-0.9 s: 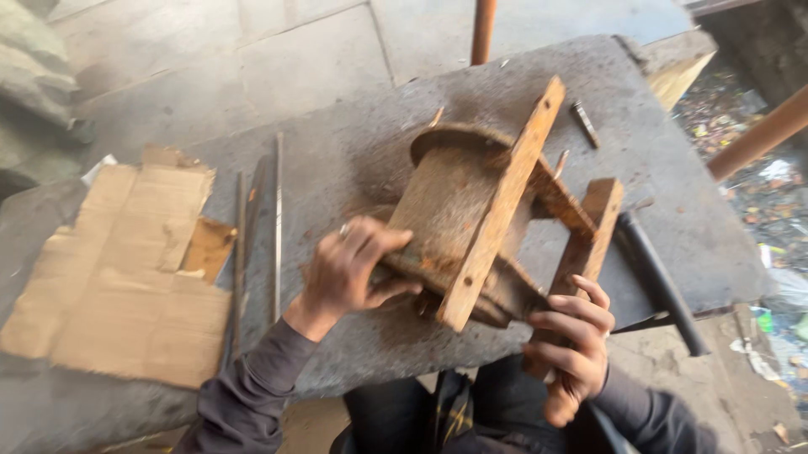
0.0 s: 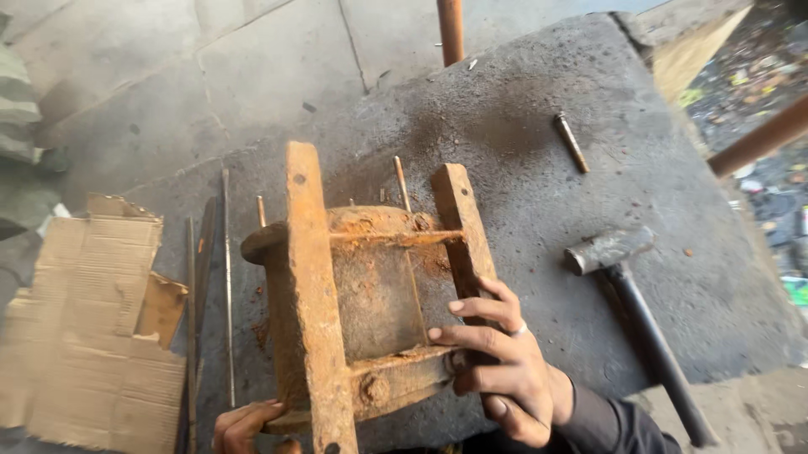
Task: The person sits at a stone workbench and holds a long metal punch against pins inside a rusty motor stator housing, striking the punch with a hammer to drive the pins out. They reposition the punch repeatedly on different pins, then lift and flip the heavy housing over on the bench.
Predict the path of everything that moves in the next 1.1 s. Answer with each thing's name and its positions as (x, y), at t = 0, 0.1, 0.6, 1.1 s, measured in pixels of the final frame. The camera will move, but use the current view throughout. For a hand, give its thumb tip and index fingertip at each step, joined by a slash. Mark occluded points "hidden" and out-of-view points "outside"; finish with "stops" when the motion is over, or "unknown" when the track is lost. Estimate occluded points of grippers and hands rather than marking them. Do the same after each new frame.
rusty motor stator housing: (360, 306) (360, 307) (388, 302) (380, 273)
left hand: (299, 434)/(271, 410) (294, 439)/(269, 414) (372, 425)/(336, 399) (383, 350)/(343, 344)
right hand: (494, 402)/(470, 389) (488, 402)/(475, 395) (535, 374)/(529, 359) (521, 329)/(525, 280)

